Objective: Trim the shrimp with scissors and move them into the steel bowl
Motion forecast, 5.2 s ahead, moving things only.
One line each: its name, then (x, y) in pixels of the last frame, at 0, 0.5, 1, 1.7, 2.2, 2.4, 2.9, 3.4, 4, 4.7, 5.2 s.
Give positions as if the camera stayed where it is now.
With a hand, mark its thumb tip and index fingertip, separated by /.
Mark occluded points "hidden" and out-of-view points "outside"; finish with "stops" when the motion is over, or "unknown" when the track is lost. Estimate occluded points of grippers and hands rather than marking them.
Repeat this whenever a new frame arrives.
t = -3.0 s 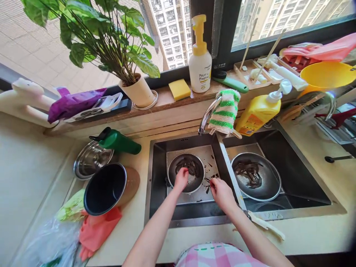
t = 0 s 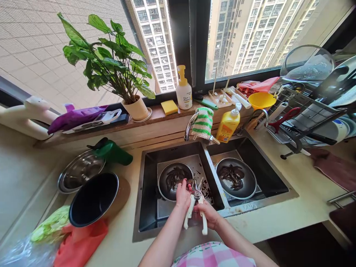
white-handled kitchen scissors: (197, 200) (197, 191) (197, 193) (197, 196) (197, 196) (198, 197) (199, 198) (202, 198) (219, 206) (229, 209) (229, 209)
dark raw shrimp: (189, 182) (178, 175) (179, 176) (181, 176) (184, 176) (185, 176) (189, 177) (192, 178) (187, 179) (190, 184) (192, 184)
left hand: (185, 178)/(186, 181) (183, 176)/(183, 176) (184, 177)/(184, 177) (187, 177)/(185, 177) (189, 177)/(187, 177) (191, 177)/(189, 178) (195, 177)/(193, 179) (198, 178)/(196, 180) (192, 181)/(190, 179) (194, 188)/(194, 185) (196, 187)/(196, 185)
right hand: (194, 209)/(192, 199) (201, 200)/(196, 186) (200, 201)/(197, 189) (200, 203)/(198, 195) (200, 205)/(198, 199) (200, 205)/(199, 200) (201, 207)/(199, 203) (203, 206)/(202, 200) (219, 214)/(221, 202) (200, 198)/(201, 187) (196, 192)/(194, 187)

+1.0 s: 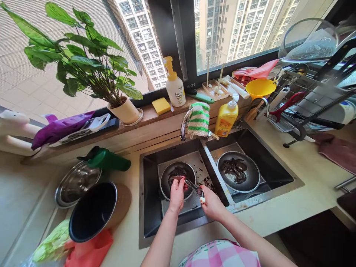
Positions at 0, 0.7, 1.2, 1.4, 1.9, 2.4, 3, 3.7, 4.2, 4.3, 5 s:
white-handled kitchen scissors: (200, 193) (201, 196) (201, 196) (202, 197) (204, 198) (207, 198) (224, 205) (235, 208) stops
dark raw shrimp: (179, 178) (181, 178) (184, 178) (186, 178) (190, 178) (193, 179) (188, 180) (191, 186) (193, 186) stops
left hand: (184, 179)/(184, 178) (187, 179)/(186, 178) (189, 178)/(188, 179) (191, 179)/(190, 179) (196, 178)/(194, 180) (199, 179)/(197, 180) (193, 183)/(191, 180) (196, 190)/(196, 187) (198, 189)/(197, 186) stops
right hand: (204, 201)/(199, 189) (203, 204)/(201, 195) (203, 205)/(201, 199) (204, 206)/(202, 200) (205, 207)/(203, 203) (207, 206)/(206, 200) (225, 213)/(225, 200) (203, 200)/(204, 188) (199, 194)/(196, 188) (198, 193)/(196, 189) (199, 189)/(199, 195)

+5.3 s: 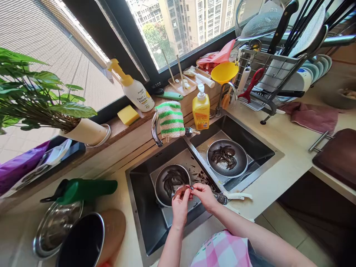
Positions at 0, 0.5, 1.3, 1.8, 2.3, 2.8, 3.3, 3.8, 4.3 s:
dark raw shrimp: (184, 188) (184, 187) (186, 186) (185, 187) (183, 188) (180, 187) (175, 188) (179, 189) (184, 195)
left hand: (190, 190)/(189, 187) (189, 189)/(188, 187) (192, 188)/(192, 185) (190, 188)/(191, 187) (188, 189)/(188, 187) (184, 188)/(184, 187) (177, 189)/(179, 186) (178, 191)/(176, 187) (176, 199)/(180, 195)
right hand: (191, 189)/(191, 197) (188, 192)/(188, 194) (192, 185)/(192, 189) (192, 186)/(191, 190) (193, 187)/(191, 190) (193, 184)/(192, 189) (204, 182)/(201, 182) (189, 187)/(187, 183) (190, 192)/(188, 188)

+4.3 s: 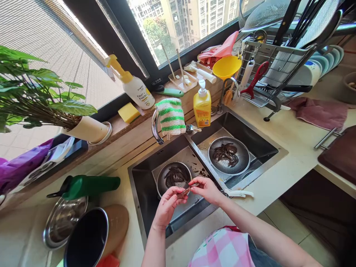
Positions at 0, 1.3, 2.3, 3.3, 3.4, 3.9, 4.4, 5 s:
dark raw shrimp: (185, 192) (189, 191) (188, 192) (185, 191) (185, 191) (186, 191) (185, 190) (210, 163)
left hand: (177, 196)/(181, 193) (190, 196)/(193, 196) (188, 195)/(191, 196) (184, 196)/(187, 194) (184, 195)/(187, 194) (186, 195)/(189, 196) (182, 195)/(185, 195) (207, 166)/(209, 162)
right hand: (191, 189)/(189, 186) (189, 194)/(187, 191) (189, 188)/(187, 190) (187, 193)/(185, 189) (187, 192)/(185, 188) (188, 190)/(186, 189) (193, 174)/(190, 175) (214, 180)/(210, 181)

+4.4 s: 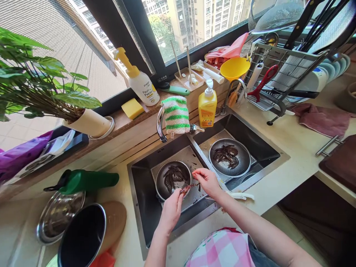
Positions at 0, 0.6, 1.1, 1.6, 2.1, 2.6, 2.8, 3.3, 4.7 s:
white-handled kitchen scissors: (228, 197) (228, 197) (219, 202) (218, 197) (192, 186) (187, 183) (189, 184) (189, 187) (195, 198)
dark raw shrimp: (186, 189) (212, 164) hidden hidden hidden hidden hidden hidden hidden
dark raw shrimp: hidden hidden hidden hidden (173, 180) (174, 185) (170, 189) (166, 194) (176, 191)
left hand: (182, 194)/(185, 195) (209, 166)/(211, 163) (171, 199)/(173, 197) (175, 185)/(177, 181) (180, 185)/(180, 183) (175, 188)/(179, 184) (170, 192)/(172, 188) (169, 195)/(171, 190) (180, 193)/(180, 196)
right hand: (194, 174)/(191, 175) (214, 181)/(211, 182) (221, 192)/(219, 192) (234, 196)/(230, 195) (205, 194)/(203, 190) (195, 192)/(191, 184) (188, 189)/(189, 185) (193, 194)/(187, 186) (203, 205)/(194, 193)

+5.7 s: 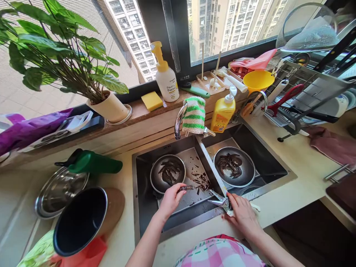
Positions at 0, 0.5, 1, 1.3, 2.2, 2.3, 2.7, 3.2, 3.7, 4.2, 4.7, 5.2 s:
dark raw shrimp: (186, 188) (192, 195) (190, 195) (189, 193) (190, 191) (190, 191) (191, 191) (191, 192) (191, 193) (188, 193) (179, 196) (185, 192)
left hand: (185, 191)/(188, 187) (188, 199)/(189, 197) (189, 197)/(189, 199) (189, 196)/(189, 198) (190, 193)/(190, 189) (191, 194)/(190, 185) (192, 194)/(192, 185) (192, 196)/(193, 188) (191, 197)/(194, 190) (186, 197)/(189, 192) (179, 197)/(179, 194) (184, 196)/(185, 193)
right hand: (229, 211)/(227, 194) (196, 203)/(193, 190) (189, 199)/(186, 195) (189, 197)/(187, 196) (191, 192)/(192, 200) (191, 191)/(191, 198) (191, 189)/(191, 196) (191, 188)/(192, 192) (193, 188)/(193, 192) (197, 182)/(197, 187) (201, 180)/(199, 180) (187, 196)/(190, 199)

